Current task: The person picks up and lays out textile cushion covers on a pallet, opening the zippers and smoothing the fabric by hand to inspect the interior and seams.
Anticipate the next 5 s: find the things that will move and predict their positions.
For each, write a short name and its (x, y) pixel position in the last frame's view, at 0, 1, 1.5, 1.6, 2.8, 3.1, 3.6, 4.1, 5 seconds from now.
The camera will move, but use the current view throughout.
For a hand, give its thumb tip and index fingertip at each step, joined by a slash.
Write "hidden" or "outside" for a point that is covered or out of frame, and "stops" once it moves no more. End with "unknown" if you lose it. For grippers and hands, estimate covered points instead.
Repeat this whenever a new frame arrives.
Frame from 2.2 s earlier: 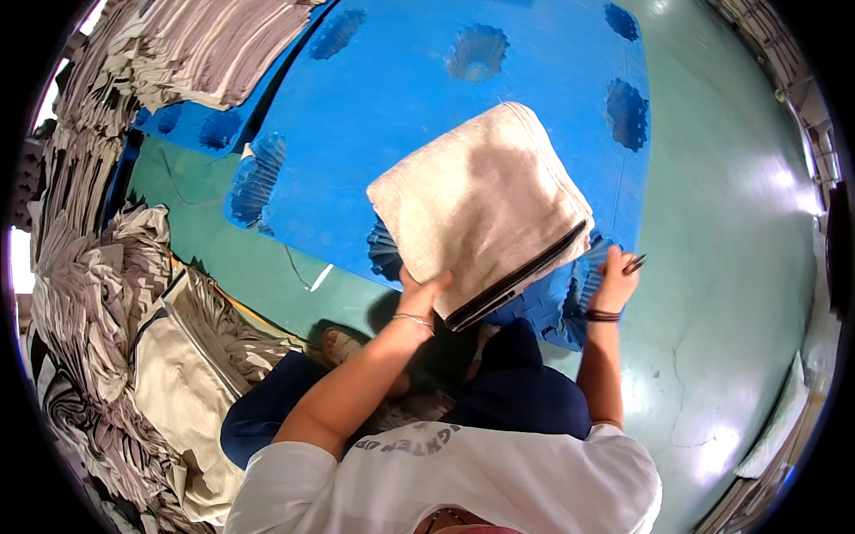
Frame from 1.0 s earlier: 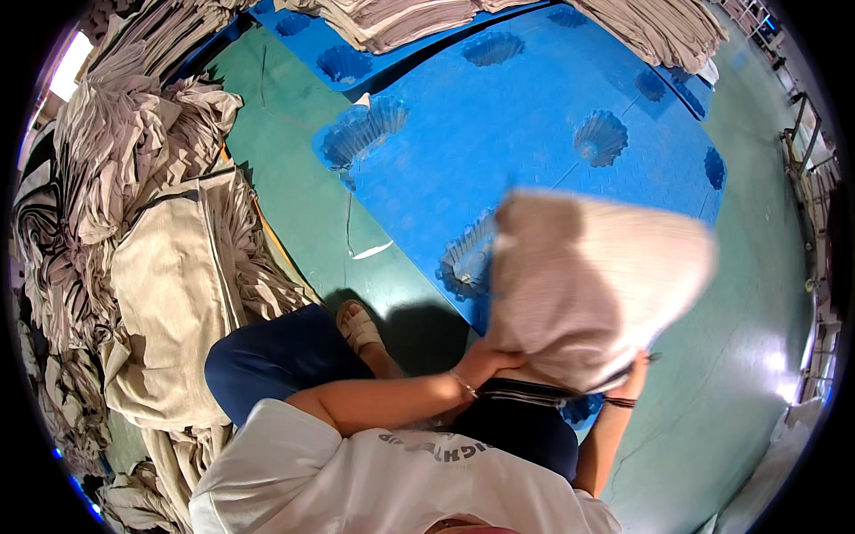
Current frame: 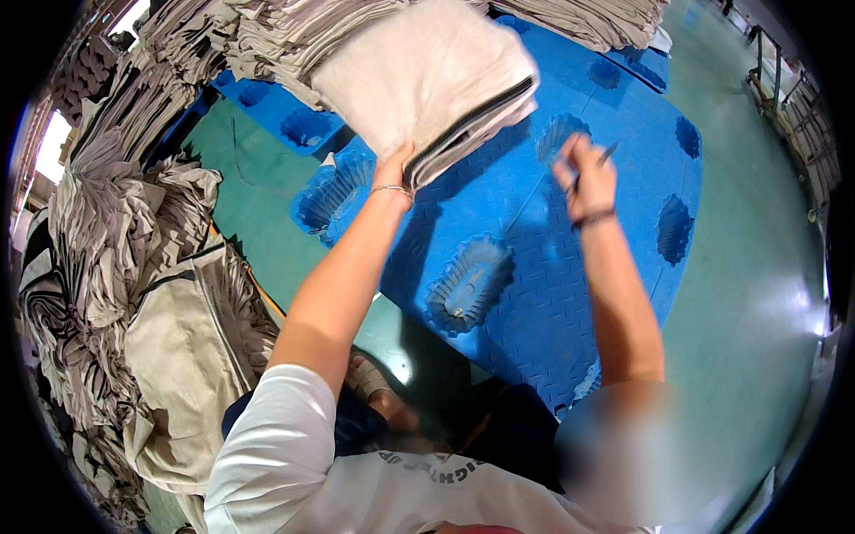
folded bundle of beige cushion covers: (427, 87) (422, 132) stops
stack of beige zippered cushion covers: (180, 374) (180, 374) (180, 374) (180, 374) (201, 396) (203, 395) (196, 381) (169, 379) (166, 392)
small metal thread snips: (607, 155) (417, 324) (381, 374) (384, 368) hidden hidden hidden outside outside
left hand: (409, 143)/(408, 144) outside unknown
right hand: (580, 142)/(579, 150) (382, 353)/(417, 349) (364, 396)/(387, 394) (366, 391)/(388, 390) (371, 363)/(401, 363) outside unknown

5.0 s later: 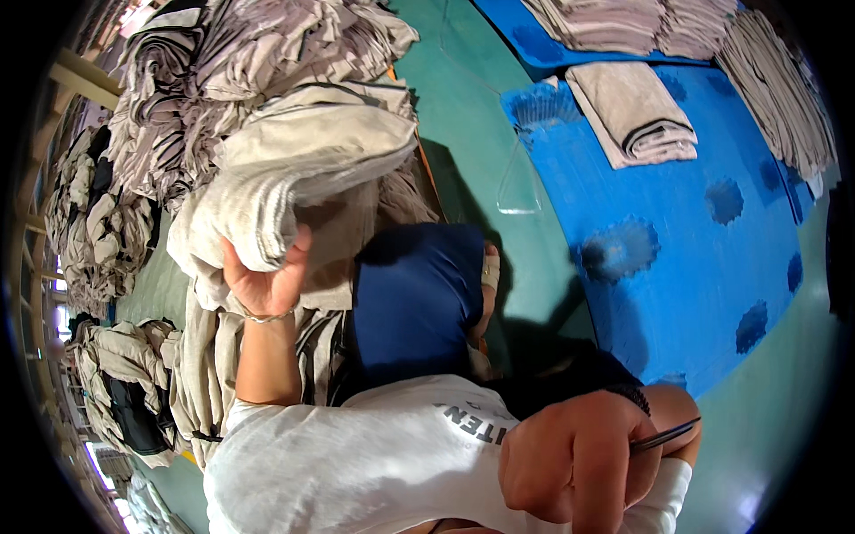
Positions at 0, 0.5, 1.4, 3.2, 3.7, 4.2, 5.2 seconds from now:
stack of beige zippered cushion covers: (294, 167) (300, 167) (285, 162) (796, 128) (682, 276) (664, 280) (648, 282)
small metal thread snips: (657, 438) (664, 441) (689, 444) hidden (646, 418) (606, 404) (615, 398)
left hand: (220, 246)/(239, 198) (197, 246)/(221, 188) (144, 197)/(140, 158) outside (604, 165)/(602, 171) (593, 220)/(611, 210) (596, 312)/(601, 319)
right hand: (633, 516)/outside (668, 480)/outside (630, 498)/(618, 506) unknown

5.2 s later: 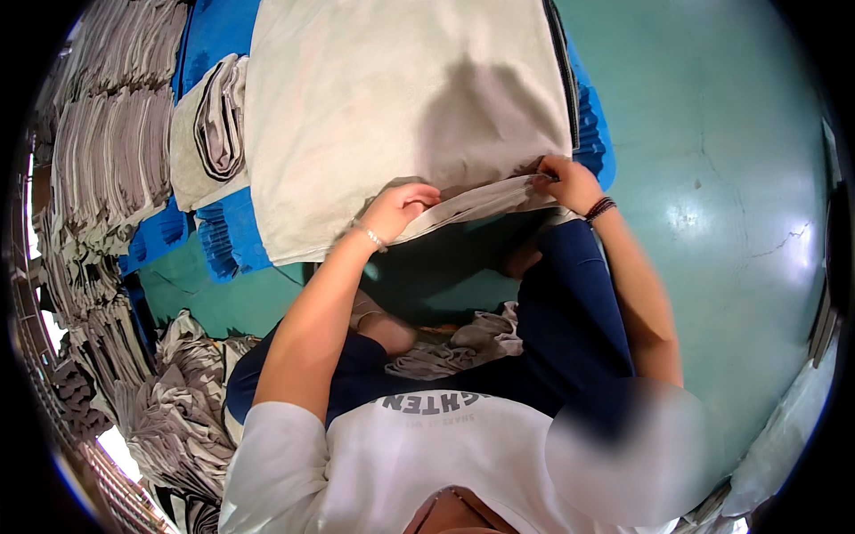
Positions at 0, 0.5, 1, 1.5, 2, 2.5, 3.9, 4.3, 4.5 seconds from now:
small metal thread snips: (549, 175) (552, 184) (562, 189) (538, 188) (413, 244) (415, 242) (418, 228) (420, 228) (430, 230)
left hand: (421, 207)/(434, 196) (407, 250)/(415, 253) (408, 247)/(411, 254) (403, 260)/(407, 268) (394, 248)/(397, 245) (407, 243)/(407, 246) (402, 260)/(403, 262) (433, 293)/(428, 284) (436, 291)/(432, 286)
right hand: (538, 183)/(546, 176) (541, 188)/(549, 180) (545, 191)/(551, 179) (542, 195)/(532, 178) (446, 262)/(425, 250) (442, 247)/(434, 239) (437, 238)/(434, 233) (440, 229)/(433, 223) (445, 232)/(432, 222)

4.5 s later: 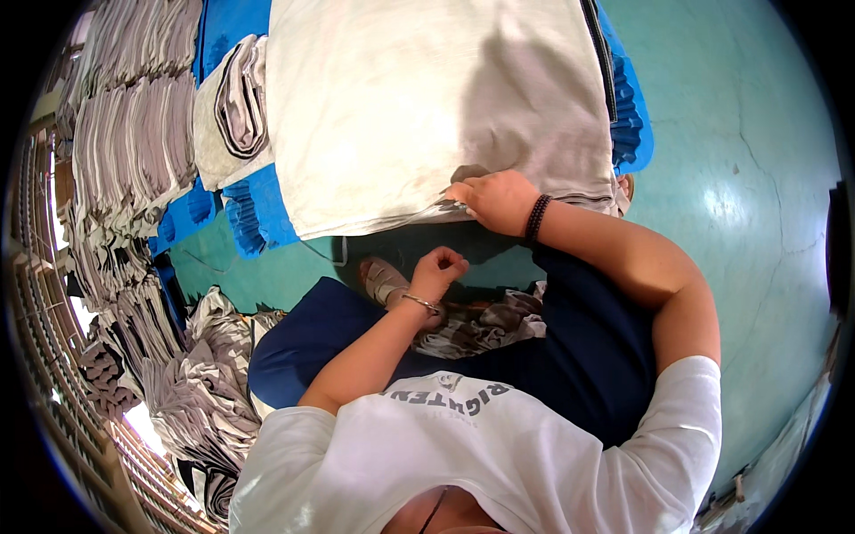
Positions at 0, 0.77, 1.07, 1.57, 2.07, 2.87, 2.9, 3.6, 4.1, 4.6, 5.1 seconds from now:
stack of beige zippered cushion covers: (441, 91) (440, 94) (439, 97) (436, 90) (442, 79) (436, 71) (434, 72) (423, 70) (429, 70) (443, 69) (442, 71)
small metal thread snips: (457, 204) (461, 210) (436, 216) (550, 181) (646, 157) (568, 198) (562, 196) (569, 167) (589, 145) (590, 93) (595, 110)
left hand: (464, 268)/(461, 262) (432, 225)/(432, 229) (431, 230)/(427, 233) (450, 264)/(451, 258) (510, 257)/(513, 242) (514, 221)/(515, 244) (517, 227)/(513, 251) (526, 150)/(525, 143) (515, 146)/(525, 151) (531, 216)/(552, 183) (478, 199)/(506, 186)
right hand: (473, 206)/(460, 197) (481, 216)/(471, 209) (455, 226)/(451, 220) (480, 204)/(473, 193) (632, 152)/(626, 152) (553, 212)/(555, 181) (550, 214)/(550, 181) (558, 172)/(565, 154) (574, 148)/(579, 143) (571, 99)/(590, 79) (584, 118)/(602, 106)

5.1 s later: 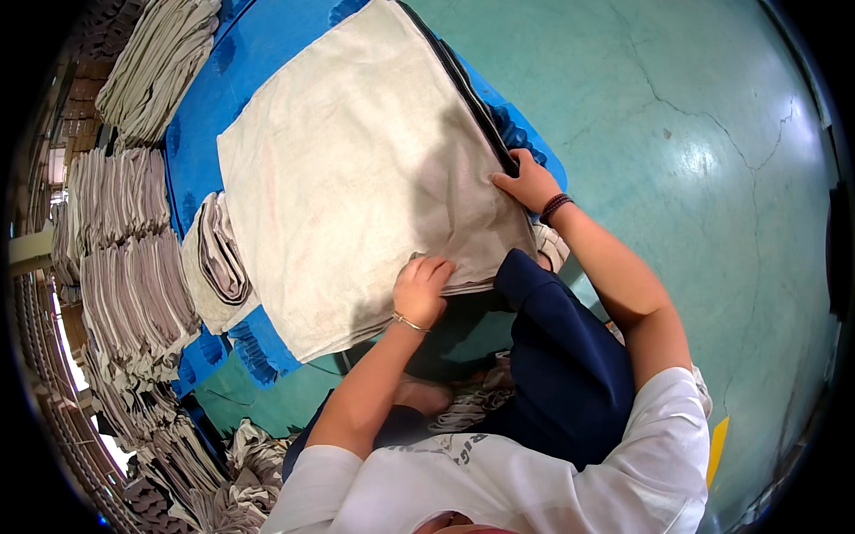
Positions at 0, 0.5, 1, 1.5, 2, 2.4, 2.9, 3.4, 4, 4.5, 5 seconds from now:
stack of beige zippered cushion covers: (371, 184) (380, 199) (376, 202) stops
small metal thread snips: (502, 165) (513, 177) (419, 231) (516, 192) (441, 275) (445, 274) (445, 277) (446, 276) (435, 222) (355, 163) (354, 169)
left hand: (433, 288)/(453, 267) (459, 334)/(474, 309) (395, 212)/(404, 205) (412, 228)/(409, 222) (391, 223)/(397, 217) (366, 220)/(353, 217) (371, 151)/(364, 135) (347, 160)/(350, 160) (329, 175)/(335, 174) (331, 171)/(336, 170) (330, 169)/(335, 167)
right hand: (497, 177)/(513, 155) (509, 189)/(512, 169) (433, 240)/(424, 225) (508, 203)/(515, 184) (453, 285)/(437, 243) (454, 284)/(440, 240) (455, 285)/(439, 244) (456, 285)/(440, 246) (435, 237)/(428, 213) (370, 172)/(361, 155) (367, 176)/(359, 163)

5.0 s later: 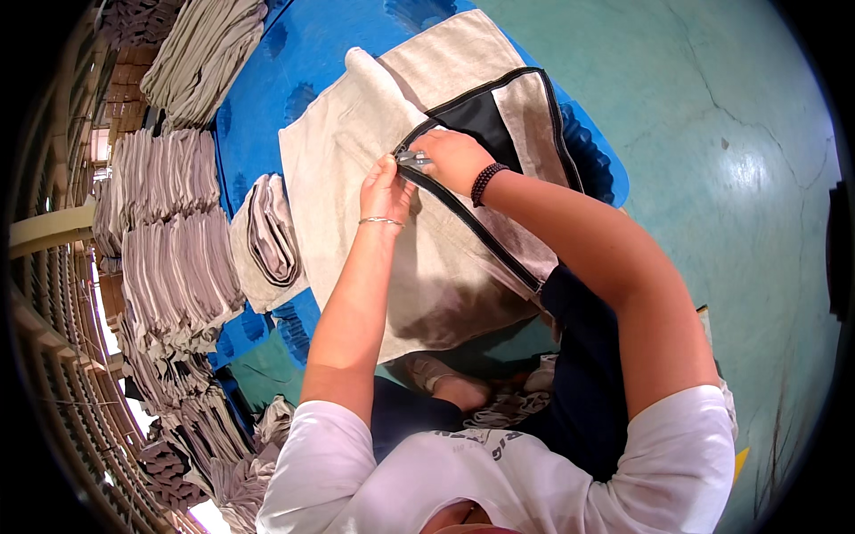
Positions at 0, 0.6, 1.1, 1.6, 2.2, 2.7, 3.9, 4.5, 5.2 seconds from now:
small metal thread snips: (414, 159) (476, 143) (461, 189) (464, 205) (442, 117) (482, 112) (457, 126) (456, 130) (435, 151)
left hand: (389, 157)/(394, 156) (428, 224)/(434, 230) (504, 381)/(512, 374) (428, 144)/(419, 137) (437, 139)/(439, 131) (427, 145)/(432, 131) (428, 148)/(432, 139) (421, 150)/(419, 128) (406, 146)/(405, 146)
right hand: (427, 167)/(420, 153) (469, 157)/(473, 138) (475, 214)/(464, 175) (483, 211)/(466, 191) (441, 129)/(441, 118) (462, 119)/(461, 124) (441, 135)/(441, 127) (438, 147)/(441, 148) (446, 166)/(442, 141)

